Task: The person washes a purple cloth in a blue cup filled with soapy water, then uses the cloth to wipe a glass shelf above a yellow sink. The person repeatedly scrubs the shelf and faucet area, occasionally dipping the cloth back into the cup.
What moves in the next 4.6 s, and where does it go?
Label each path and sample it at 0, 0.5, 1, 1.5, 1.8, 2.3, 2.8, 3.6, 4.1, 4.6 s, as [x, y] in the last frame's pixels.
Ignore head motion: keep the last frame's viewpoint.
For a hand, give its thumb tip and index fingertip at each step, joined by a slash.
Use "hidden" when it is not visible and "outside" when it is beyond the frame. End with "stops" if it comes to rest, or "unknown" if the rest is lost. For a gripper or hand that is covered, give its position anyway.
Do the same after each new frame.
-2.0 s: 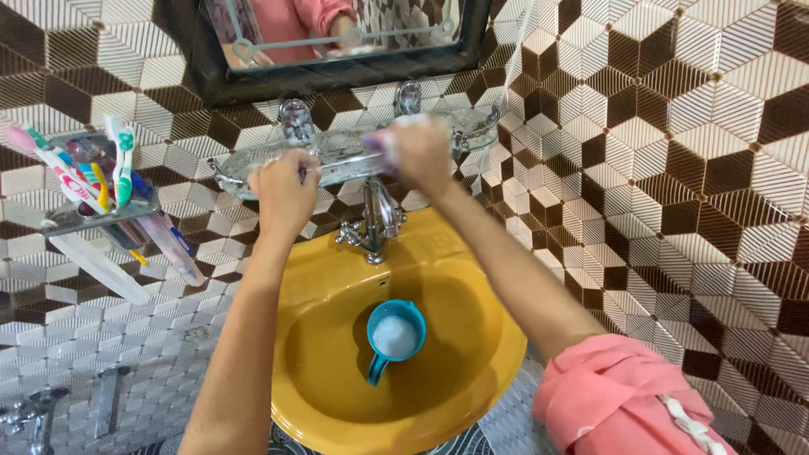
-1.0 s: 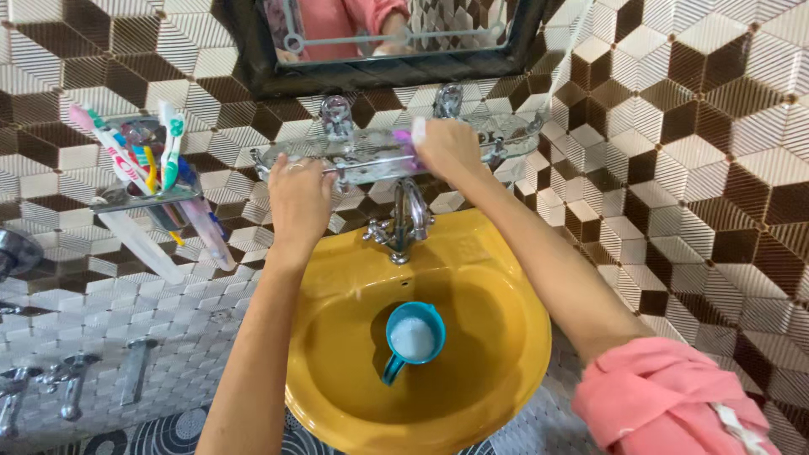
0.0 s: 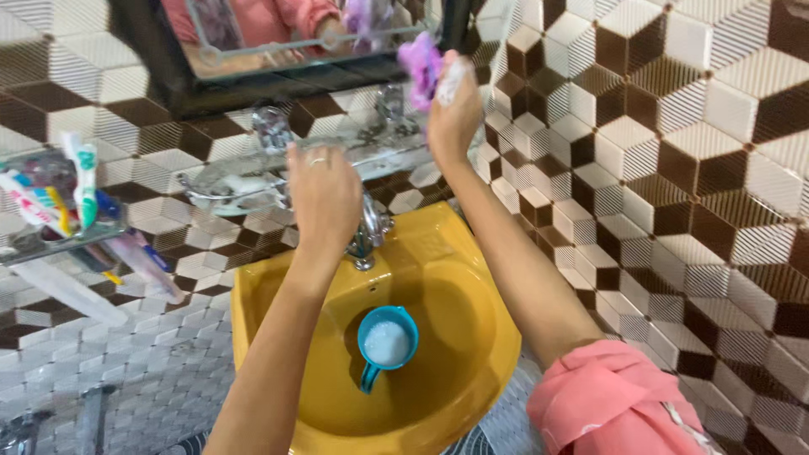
purple cloth: [422, 68] [440, 120] [442, 111] [441, 124] [470, 97] [488, 107] [478, 118] [459, 155] [403, 169] [385, 176]
left hand: [351, 165]/[341, 153] [381, 173]/[373, 156] [379, 170]/[371, 153] [377, 172]/[368, 159] [377, 173]/[369, 158] [379, 170]/[370, 156] [382, 170]/[373, 154] [379, 173]/[372, 157] [377, 172]/[369, 157] [337, 193]/[344, 171]
right hand: [446, 85]/[454, 57] [462, 106]/[458, 112] [448, 134]/[454, 112] [444, 148]/[454, 123] [474, 115]/[482, 97] [480, 116]/[483, 109] [480, 110]/[494, 108] [472, 135]/[469, 146] [428, 146]/[418, 145] [406, 168]/[387, 163]

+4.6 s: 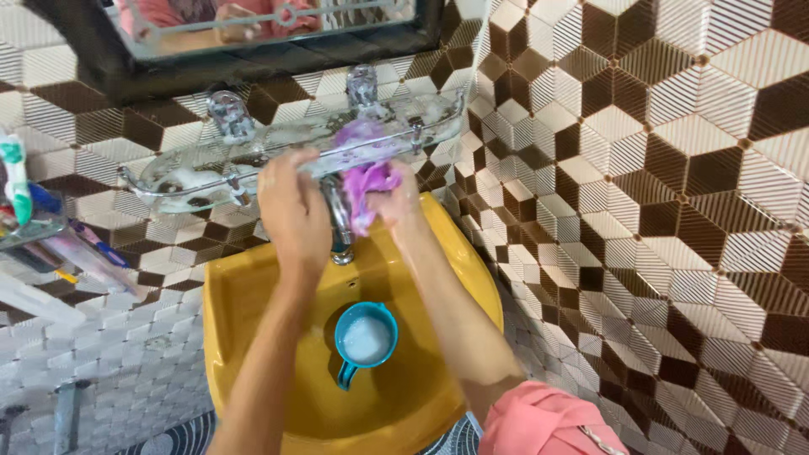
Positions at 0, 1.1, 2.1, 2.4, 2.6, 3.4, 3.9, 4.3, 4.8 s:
purple cloth: [365, 167] [280, 176] [212, 198] [240, 178] [239, 210] [393, 161] [428, 152] [435, 148] [439, 142]
left hand: [304, 188]/[311, 164] [261, 272]/[264, 260] [239, 277]/[243, 268] [240, 285]/[245, 271] [241, 283]/[245, 271] [278, 278]/[281, 261] [303, 268]/[311, 251] [301, 270]/[309, 255] [310, 269]/[319, 255]
right hand: [387, 159]/[368, 152] [305, 150]/[291, 148] [227, 200]/[220, 187] [241, 201]/[246, 197] [266, 187]/[254, 189] [425, 135]/[409, 122] [454, 141]/[446, 133] [458, 133]/[439, 121] [469, 124]/[452, 126]

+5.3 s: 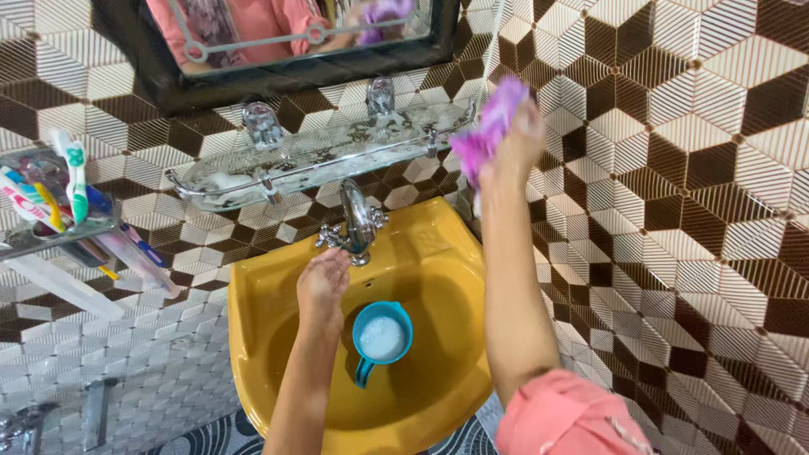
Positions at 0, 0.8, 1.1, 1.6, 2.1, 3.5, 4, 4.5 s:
purple cloth: [488, 129] [417, 129] [363, 125] [396, 121] [449, 58] [444, 20] [447, 31] [450, 20]
left hand: [325, 262]/[335, 249] [338, 186]/[324, 148] [341, 201]/[325, 148] [350, 200]/[331, 149] [425, 158]/[403, 132] [436, 141]/[437, 131] [433, 142]/[436, 132] [438, 145]/[440, 138]
right hand: [523, 100]/[515, 98] [388, 96]/[394, 85] [360, 130]/[365, 129] [409, 113]/[414, 106] [484, 21]/outside [451, 50]/[451, 19] [435, 72]/[443, 37] outside

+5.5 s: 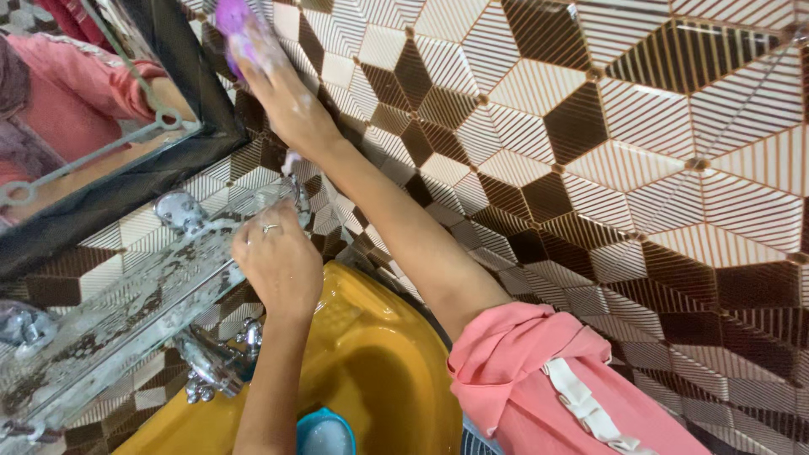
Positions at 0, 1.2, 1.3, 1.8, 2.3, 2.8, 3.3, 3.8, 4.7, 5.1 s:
purple cloth: [235, 28] [300, 118] [308, 123] [320, 147] [324, 162] [311, 167] [316, 157] [288, 240] [265, 243] [299, 201]
left hand: [291, 225]/[287, 199] [309, 339]/[313, 313] [307, 341]/[311, 315] [318, 350]/[317, 330] [330, 346]/[322, 327] [314, 320]/[312, 309] [309, 302]/[308, 291] [295, 338]/[297, 331] [292, 367]/[291, 357] [293, 374]/[292, 365]
right hand: [273, 77]/[229, 43] [305, 177]/[316, 132] [320, 175]/[329, 130] [321, 189]/[331, 156] [302, 217]/[310, 206] [306, 219]/[312, 181] [314, 202]/[319, 171] [298, 239]/[289, 232] [270, 252]/[265, 235] [309, 202]/[325, 184]

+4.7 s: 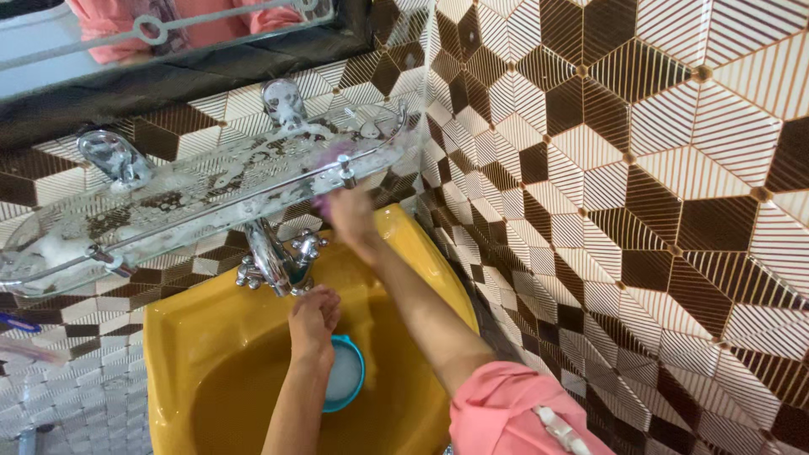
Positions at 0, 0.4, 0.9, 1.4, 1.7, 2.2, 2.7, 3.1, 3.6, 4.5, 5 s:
purple cloth: [331, 174] [379, 143] [347, 165] [328, 176] [374, 192] [371, 173] [383, 164] [320, 224] [244, 178] [352, 210] [343, 235]
left hand: [320, 295]/[322, 287] [319, 302]/[321, 294] [316, 306]/[319, 298] [313, 312]/[317, 305] [313, 312]/[317, 304] [319, 308]/[325, 300] [321, 308]/[327, 297] [320, 312]/[323, 302] [314, 315]/[319, 307] [304, 322]/[310, 314] [299, 326]/[304, 319]
right hand: [332, 184]/[333, 167] [389, 147]/[408, 135] [361, 173]/[369, 162] [333, 181]/[336, 168] [396, 171]/[400, 164] [378, 167]/[397, 157] [381, 170]/[389, 154] [336, 202]/[337, 201] [260, 191]/[259, 179] [365, 179]/[363, 176] [362, 214]/[359, 201]

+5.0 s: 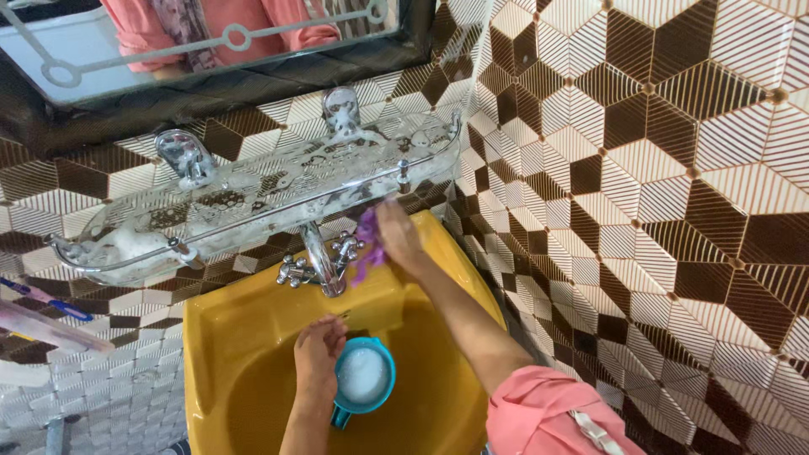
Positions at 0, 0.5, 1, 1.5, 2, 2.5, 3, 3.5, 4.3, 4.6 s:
purple cloth: [369, 238] [373, 261] [313, 324] [279, 248] [245, 249] [301, 271] [312, 275] [158, 241] [190, 263] [110, 201]
left hand: [325, 324]/[330, 318] [313, 330]/[317, 325] [264, 360]/[250, 342] [267, 383]/[259, 344] [266, 387]/[258, 345] [268, 388]/[261, 346] [271, 388]/[260, 346] stops
right hand: [388, 217]/[386, 205] [359, 276]/[371, 246] [309, 307]/[301, 291] [228, 256]/[211, 236] [220, 259]/[262, 220] [269, 239]/[297, 219] [283, 225]/[315, 205] [168, 256]/[147, 230] [205, 259]/[182, 254] [164, 203]/[135, 181]

